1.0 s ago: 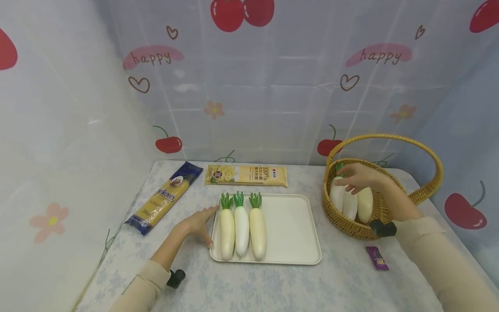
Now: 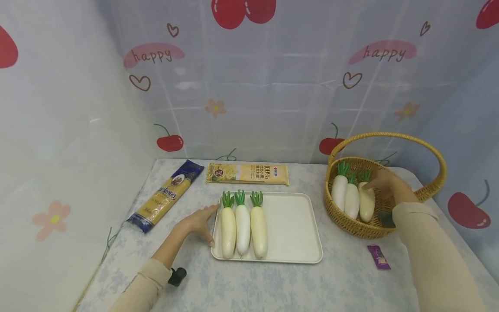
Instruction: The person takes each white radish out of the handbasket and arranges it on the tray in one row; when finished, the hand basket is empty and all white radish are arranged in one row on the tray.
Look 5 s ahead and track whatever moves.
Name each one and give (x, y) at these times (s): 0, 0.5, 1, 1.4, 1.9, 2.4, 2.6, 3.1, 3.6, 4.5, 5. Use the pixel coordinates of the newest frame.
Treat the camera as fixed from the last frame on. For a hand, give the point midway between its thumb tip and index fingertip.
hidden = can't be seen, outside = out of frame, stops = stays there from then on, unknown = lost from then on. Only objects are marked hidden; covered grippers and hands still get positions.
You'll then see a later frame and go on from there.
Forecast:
cream-colored radish with green top: (366, 200) (366, 200) (367, 201) (369, 200) (369, 192) (367, 186) (367, 186) (364, 185) (357, 188) (343, 206) (324, 216)
right hand: (369, 183) (368, 189) (369, 191) (370, 190) (371, 184) (365, 180) (369, 174) (366, 173) (356, 176) (345, 192) (326, 201)

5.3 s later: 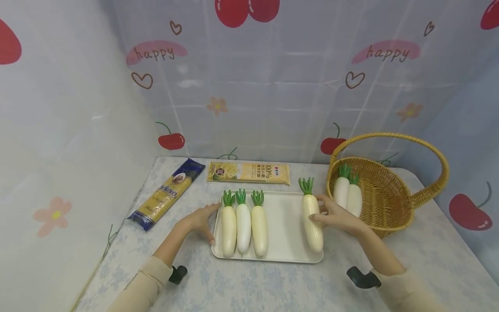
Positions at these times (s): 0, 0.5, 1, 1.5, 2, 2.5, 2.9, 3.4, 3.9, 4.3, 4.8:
cream-colored radish with green top: (313, 221) (294, 226) (282, 230) (275, 233) stops
right hand: (314, 206) (296, 213) (283, 217) (279, 220) (279, 220) (278, 220) (279, 220) (286, 217) (319, 192) (344, 174) (343, 167)

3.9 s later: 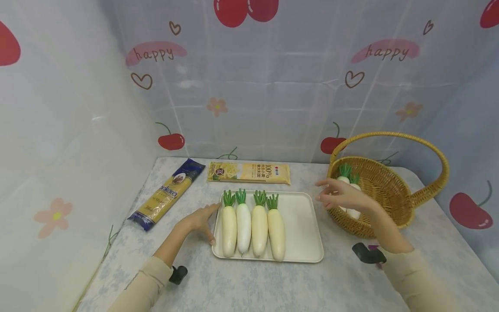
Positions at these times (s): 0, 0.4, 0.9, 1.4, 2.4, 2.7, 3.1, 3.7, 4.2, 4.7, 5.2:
white radish with green top: (342, 185) (342, 185) (342, 185) (342, 185) (339, 193) (340, 192) (345, 188) (351, 182) (350, 182) (348, 190) (335, 209)
right hand: (319, 192) (344, 173) (344, 166) (341, 173) (337, 182) (338, 181) (342, 175) (349, 166) (351, 166) (353, 173) (338, 191)

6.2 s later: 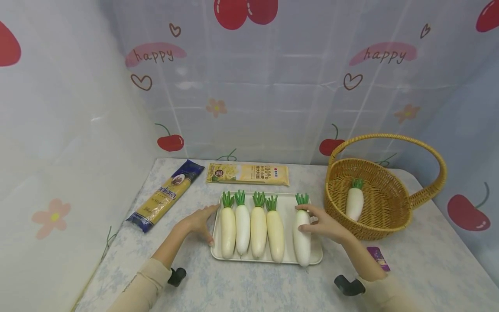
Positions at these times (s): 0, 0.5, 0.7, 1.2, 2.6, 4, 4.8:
white radish with green top: (302, 236) (296, 234) (294, 233) stops
right hand: (300, 218) (294, 216) (291, 215) (288, 215) (290, 218) (348, 172) (347, 183)

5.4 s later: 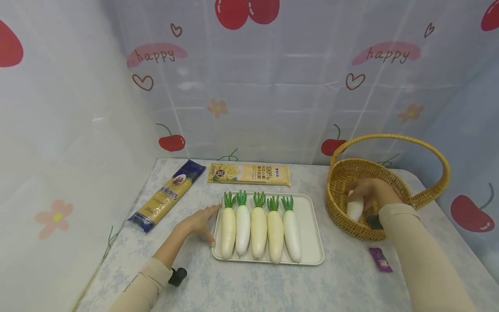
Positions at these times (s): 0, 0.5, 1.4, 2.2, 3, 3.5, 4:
white radish with green top: (356, 205) (357, 201) (363, 190) (361, 196) (348, 215) (335, 225) (315, 234)
right hand: (348, 197) (350, 192) (357, 177) (356, 179) (343, 196) (329, 206) (309, 215)

